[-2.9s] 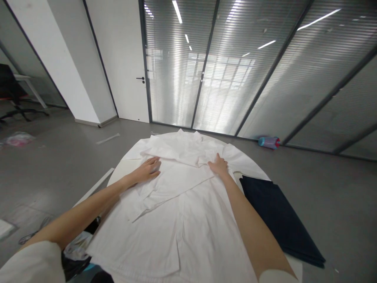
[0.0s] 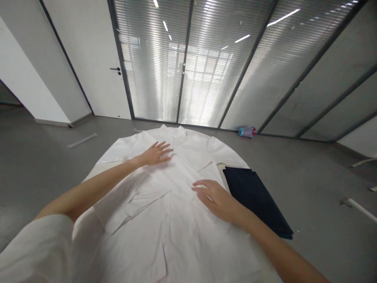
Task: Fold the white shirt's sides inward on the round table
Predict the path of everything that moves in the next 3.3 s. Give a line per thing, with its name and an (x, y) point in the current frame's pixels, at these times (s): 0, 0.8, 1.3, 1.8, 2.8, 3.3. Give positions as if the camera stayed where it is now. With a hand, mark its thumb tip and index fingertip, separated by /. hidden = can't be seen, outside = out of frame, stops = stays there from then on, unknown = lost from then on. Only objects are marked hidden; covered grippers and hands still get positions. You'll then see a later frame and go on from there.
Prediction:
left hand: (168, 157)/(172, 149) (151, 151)/(146, 142) (169, 149)/(168, 141) (163, 147)/(158, 140) unknown
right hand: (197, 194)/(190, 190) (199, 206)/(200, 187) (166, 170)/(172, 159) (184, 191)/(187, 175) (207, 213)/(206, 193) (207, 213)/(206, 194)

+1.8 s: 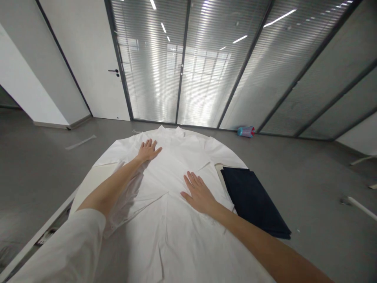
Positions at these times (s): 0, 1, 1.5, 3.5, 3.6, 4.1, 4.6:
right hand: (181, 192)/(185, 176) (205, 214)/(204, 194) (205, 214)/(204, 195) (181, 141)/(179, 140) (181, 143)/(180, 141) (182, 144)/(183, 141) (179, 143)/(179, 140)

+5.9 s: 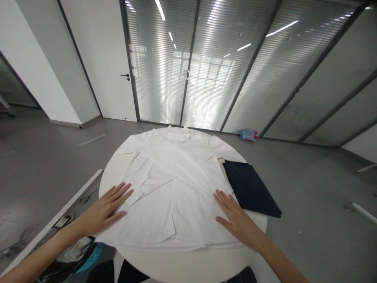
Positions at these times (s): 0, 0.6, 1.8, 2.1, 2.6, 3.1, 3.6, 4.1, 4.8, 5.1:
left hand: (125, 212)/(134, 192) (116, 228)/(124, 207) (175, 224)/(184, 219) (196, 215)/(212, 198) (203, 208)/(206, 209) (195, 208)/(194, 209) (186, 215)/(192, 211) (182, 225)/(184, 224) (187, 227)/(188, 226) (188, 229)/(188, 228)
right hand: (216, 217)/(213, 195) (234, 245)/(230, 221) (244, 222)/(239, 212) (214, 216)/(204, 210) (205, 144)/(204, 145) (203, 141)/(205, 140) (184, 139)/(185, 138) (183, 140)/(183, 140) (178, 138)/(181, 138) (175, 137)/(181, 132)

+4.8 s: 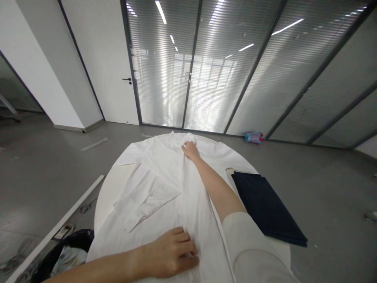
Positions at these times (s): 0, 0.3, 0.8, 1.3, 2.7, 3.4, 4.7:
white long-sleeved shirt: (178, 193) (178, 193) (178, 193) (177, 193) (179, 195) (179, 200) (178, 202)
left hand: (195, 263)/(196, 262) (197, 267)/(197, 264) (189, 263)/(204, 242) (187, 266)/(202, 251) (220, 259)/(227, 245) (206, 209)/(214, 215) (217, 206)/(215, 191)
right hand: (182, 147)/(185, 145) (178, 145)/(185, 139) (180, 149)/(186, 144) (180, 149)/(186, 145) (188, 155)/(187, 149) (201, 175)/(206, 185) (216, 254)/(213, 238)

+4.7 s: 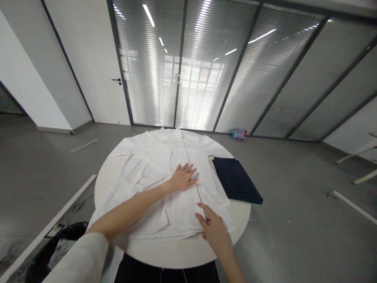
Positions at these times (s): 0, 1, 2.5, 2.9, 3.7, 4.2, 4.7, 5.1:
white long-sleeved shirt: (167, 181) (152, 186) (160, 178) (168, 177) (168, 177) (170, 175) (169, 176) (167, 177)
left hand: (197, 181)/(197, 171) (96, 230)/(95, 216) (143, 142)/(141, 141) unknown
right hand: (196, 214)/(194, 205) (141, 225)/(138, 221) (142, 226)/(134, 226) (143, 224)/(137, 221) (150, 223)/(149, 227) (157, 219)/(158, 227) (158, 217)/(162, 223) (155, 220)/(165, 224)

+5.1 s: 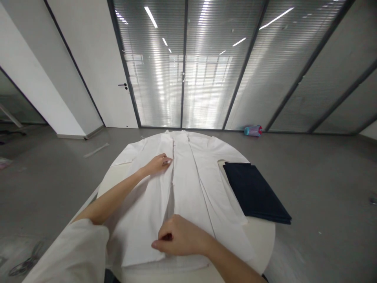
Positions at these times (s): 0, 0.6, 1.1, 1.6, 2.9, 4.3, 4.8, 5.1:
left hand: (168, 164)/(172, 161) (172, 171)/(172, 166) (174, 166)/(173, 166) (174, 181)/(175, 169) (173, 173)/(175, 165) (173, 154)/(171, 152) (173, 145)/(170, 142) (172, 141)/(172, 141)
right hand: (154, 248)/(166, 253) (162, 207)/(163, 214) (163, 207)/(164, 213) (180, 194)/(178, 192) (178, 199)/(182, 201) (174, 207)/(177, 208) (173, 211)/(175, 209) (173, 212)/(175, 209)

